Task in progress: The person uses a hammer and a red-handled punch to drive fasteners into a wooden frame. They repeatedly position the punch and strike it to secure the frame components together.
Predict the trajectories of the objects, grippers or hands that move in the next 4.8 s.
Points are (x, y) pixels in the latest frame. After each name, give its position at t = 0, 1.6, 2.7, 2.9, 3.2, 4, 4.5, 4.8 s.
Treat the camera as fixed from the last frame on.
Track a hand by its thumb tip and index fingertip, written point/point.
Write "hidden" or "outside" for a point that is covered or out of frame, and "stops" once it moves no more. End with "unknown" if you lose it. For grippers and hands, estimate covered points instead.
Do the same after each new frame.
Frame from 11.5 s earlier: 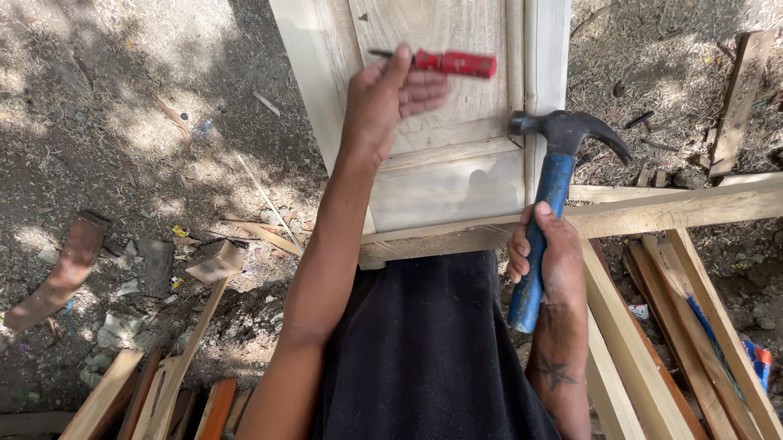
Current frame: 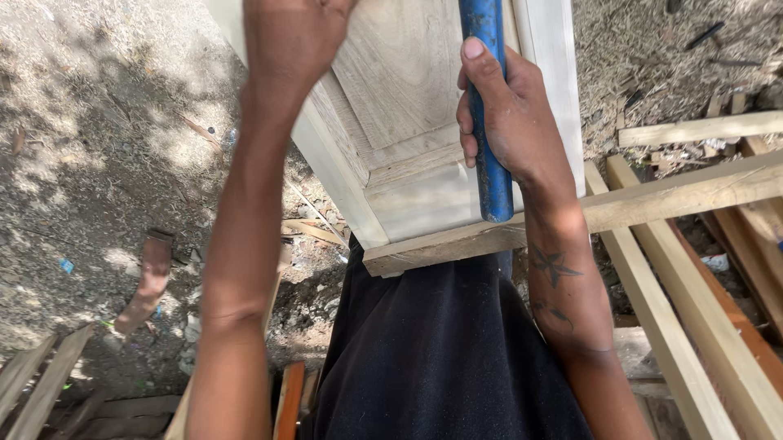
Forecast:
claw hammer with blue handle: (483, 49) (488, 71) (440, 134) (435, 114) (426, 87) (419, 93) (410, 97) (399, 95)
red-handled punch: hidden outside (273, 66) (259, 78) (174, 61) outside outside outside
right hand: (473, 42)/(465, 88) (478, 75)/(471, 111) (417, 116)/(434, 117) (406, 108)/(444, 112) (402, 109)/(441, 116) (397, 109)/(431, 111) (382, 108)/(413, 109) (372, 94)/(396, 104)

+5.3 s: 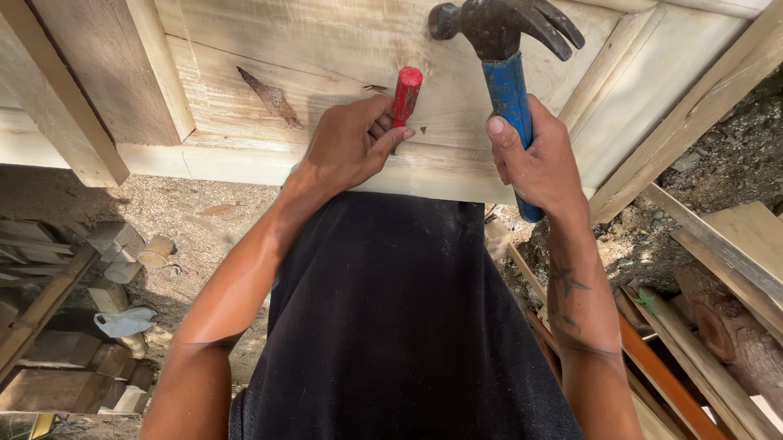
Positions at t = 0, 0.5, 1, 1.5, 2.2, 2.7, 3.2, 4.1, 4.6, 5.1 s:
claw hammer with blue handle: (511, 98) (500, 91) (535, 68) (526, 23) outside (510, 54) (528, 37) (537, 22) (560, 48) (548, 47)
left hand: (411, 133)/(399, 121) (414, 133)/(399, 122) (413, 130)/(400, 120) (408, 127)/(397, 120) (410, 126)/(398, 115) (412, 131)/(397, 123) (411, 132)/(396, 123) (418, 124)/(398, 117) (415, 125)/(397, 118) (414, 117)/(396, 110)
right hand: (491, 118)/(495, 128) (483, 118)/(503, 139) (511, 93)/(542, 111) (489, 56)/(550, 88) outside/(593, 31) (487, 72)/(533, 123) (495, 61)/(555, 102) (506, 45)/(559, 86) (526, 65)/(576, 108) (522, 58)/(543, 105)

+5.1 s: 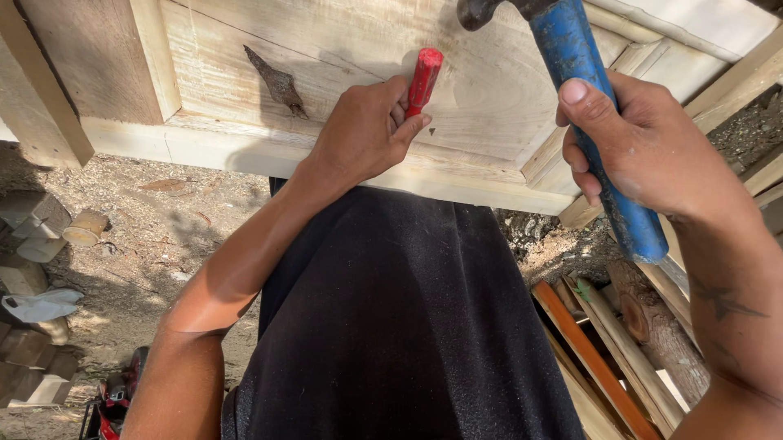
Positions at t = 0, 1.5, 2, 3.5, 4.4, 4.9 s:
claw hammer with blue handle: (585, 79) (575, 100) (577, 91) (635, 86) (670, 69) (603, 123)
red-handled punch: (416, 103) (428, 115) (428, 114) (429, 113) (427, 113) (427, 62)
left hand: (428, 122)/(409, 113) (435, 132)/(421, 118) (435, 132)/(423, 116) (435, 132)/(422, 119) (433, 131)/(422, 112) (444, 77)/(429, 77)
right hand: (564, 88)/(565, 131) (555, 105)/(564, 149) (554, 98)/(566, 141) (633, 97)/(607, 142) (666, 81)/(616, 128) (595, 128)/(569, 156)

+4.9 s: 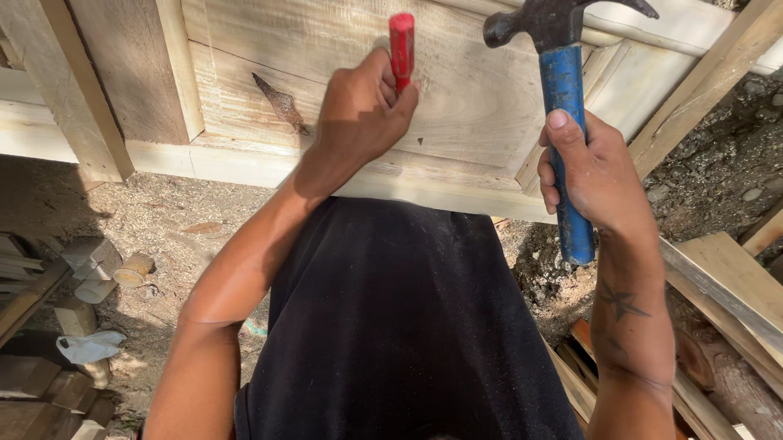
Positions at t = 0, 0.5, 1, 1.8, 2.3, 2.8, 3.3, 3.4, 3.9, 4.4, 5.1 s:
claw hammer with blue handle: (565, 108) (500, 164) (449, 157) (421, 157) (410, 145) (385, 103) (377, 99) (376, 98) (333, 93) (276, 33) outside
red-handled punch: (403, 73) (153, 130) (205, 92) (227, 89) stops
left hand: (418, 85)/(406, 86) (181, 133)/(174, 127) (217, 106)/(208, 99) (228, 108)/(225, 101) (229, 108)/(222, 104) (228, 109)/(223, 105) (224, 109)/(221, 107) (226, 110)/(221, 110) (230, 108)/(214, 104) stops
right hand: (554, 110)/(543, 145) (492, 165)/(491, 187) (440, 156)/(435, 180) (415, 161)/(405, 184) (395, 149)/(398, 175) (367, 110)/(377, 145) (357, 106)/(370, 140) (354, 105)/(370, 139) (316, 101)/(332, 132) (248, 32)/(302, 83) outside/(315, 18)

